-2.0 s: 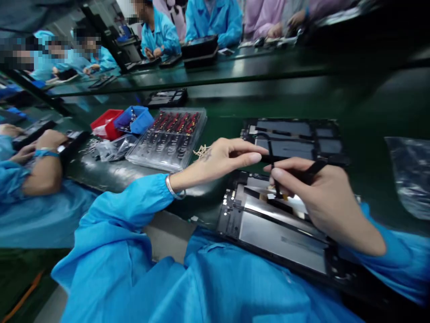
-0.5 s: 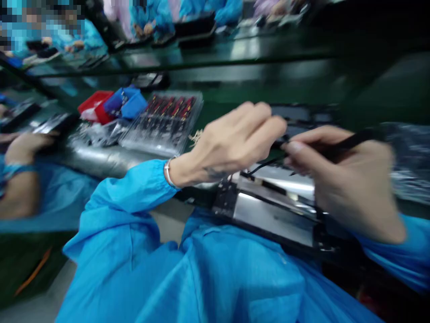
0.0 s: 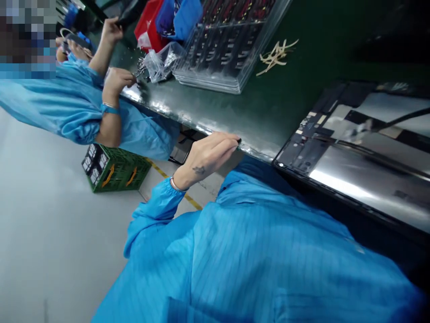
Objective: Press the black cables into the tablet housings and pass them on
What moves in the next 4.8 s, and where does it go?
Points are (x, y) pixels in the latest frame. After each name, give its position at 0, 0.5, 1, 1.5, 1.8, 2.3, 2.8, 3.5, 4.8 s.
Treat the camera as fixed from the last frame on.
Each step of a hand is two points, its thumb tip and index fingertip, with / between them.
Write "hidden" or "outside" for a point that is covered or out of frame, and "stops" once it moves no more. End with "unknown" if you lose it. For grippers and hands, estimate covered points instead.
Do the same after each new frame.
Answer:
left hand: (234, 148)/(239, 149) (313, 122)/(316, 108) unknown

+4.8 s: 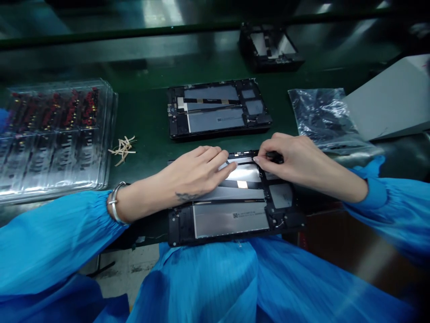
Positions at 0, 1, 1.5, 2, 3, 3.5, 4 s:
black tablet housing with silver panel: (234, 197) (234, 192) (250, 181) (355, 88) (270, 150) stops
black tweezers: (274, 157) (264, 255) (341, 225) outside (339, 169) (342, 171) (337, 170)
left hand: (222, 169)/(233, 161) (243, 149)/(241, 151) (241, 111)/(236, 114) (238, 140)/(220, 148) (224, 124)/(206, 152) (218, 132)/(211, 152) (216, 127)/(207, 152)
right hand: (256, 158)/(259, 163) (246, 267)/(227, 225) unknown

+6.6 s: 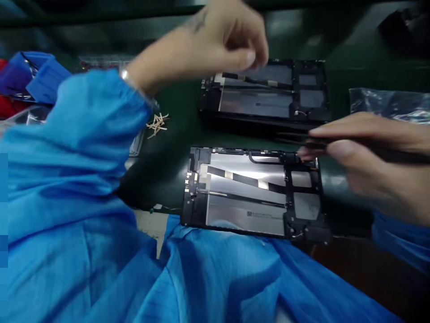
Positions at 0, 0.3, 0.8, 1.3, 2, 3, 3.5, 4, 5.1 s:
black tweezers: (356, 148) (315, 148) (309, 149) (308, 149) (308, 146) (307, 143) (308, 140) (306, 142) (306, 143)
left hand: (258, 61)/(266, 66) (231, 147)/(239, 152) (229, 148)/(238, 154) (226, 150)/(236, 156) (226, 150)/(234, 157) (226, 149)/(234, 157) (226, 151)/(235, 156) (227, 150)/(236, 156) (227, 160)/(246, 157)
right hand: (324, 140)/(319, 130) (284, 149)/(279, 145) (281, 151)/(273, 149) (280, 151)/(274, 148) (282, 151)/(272, 147) (280, 146)/(270, 145) (276, 144)/(274, 141) (270, 147)/(270, 147) (276, 147)/(273, 146)

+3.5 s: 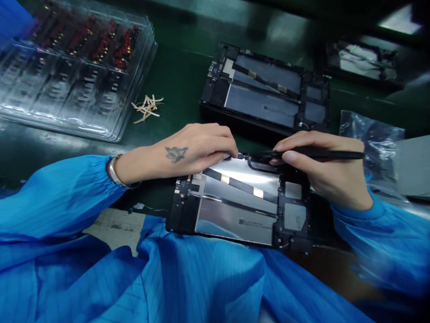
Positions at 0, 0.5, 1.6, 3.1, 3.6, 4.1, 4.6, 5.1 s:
black tablet housing with silver panel: (240, 201) (240, 201) (240, 201) (240, 201) (240, 201) (240, 199) (376, 241) outside
thin black flex cable: (259, 169) (259, 169) (259, 169) (259, 169) (259, 169) (259, 169) (418, 212) hidden
black tweezers: (312, 154) (310, 156) (311, 157) (373, 139) (369, 158) outside hidden hidden
left hand: (227, 153)/(234, 159) (227, 152)/(235, 159) (224, 162)/(244, 161) (225, 166)/(249, 164) (229, 167)/(246, 164) (241, 153)/(238, 151) (357, 159)/(332, 147) outside
right hand: (278, 154)/(277, 150) (273, 155)/(273, 155) (278, 156)/(277, 155) (313, 140)/(304, 139) (339, 152)/(335, 152) (386, 153)/(384, 146) unknown

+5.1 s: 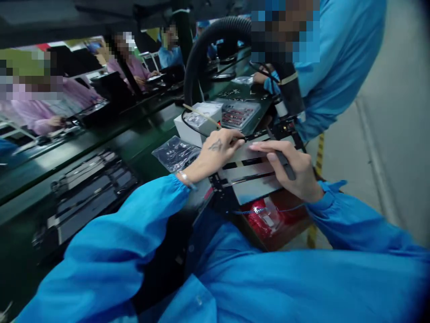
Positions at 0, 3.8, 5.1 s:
black tablet housing with silver panel: (255, 166) (38, 236) (140, 262)
black tweezers: (284, 161) (162, 180) (165, 171)
left hand: (242, 141)/(244, 138) (79, 258)/(95, 269) (74, 264)/(93, 243)
right hand: (268, 156)/(257, 147) (171, 176)/(149, 168) (158, 180)/(160, 179)

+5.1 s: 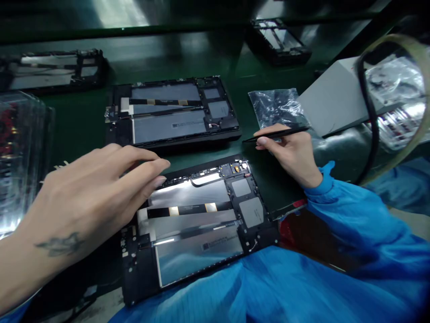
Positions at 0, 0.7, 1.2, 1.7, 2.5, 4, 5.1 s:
black tweezers: (277, 134) outside hidden hidden (222, 146) (228, 153) (246, 136)
left hand: (151, 179)/(168, 165) outside outside/(420, 161) (185, 188)/(163, 223) (212, 256)/(194, 259) (176, 176)/(177, 188) (186, 168)/(190, 169)
right hand: (258, 137)/(256, 136) outside unknown

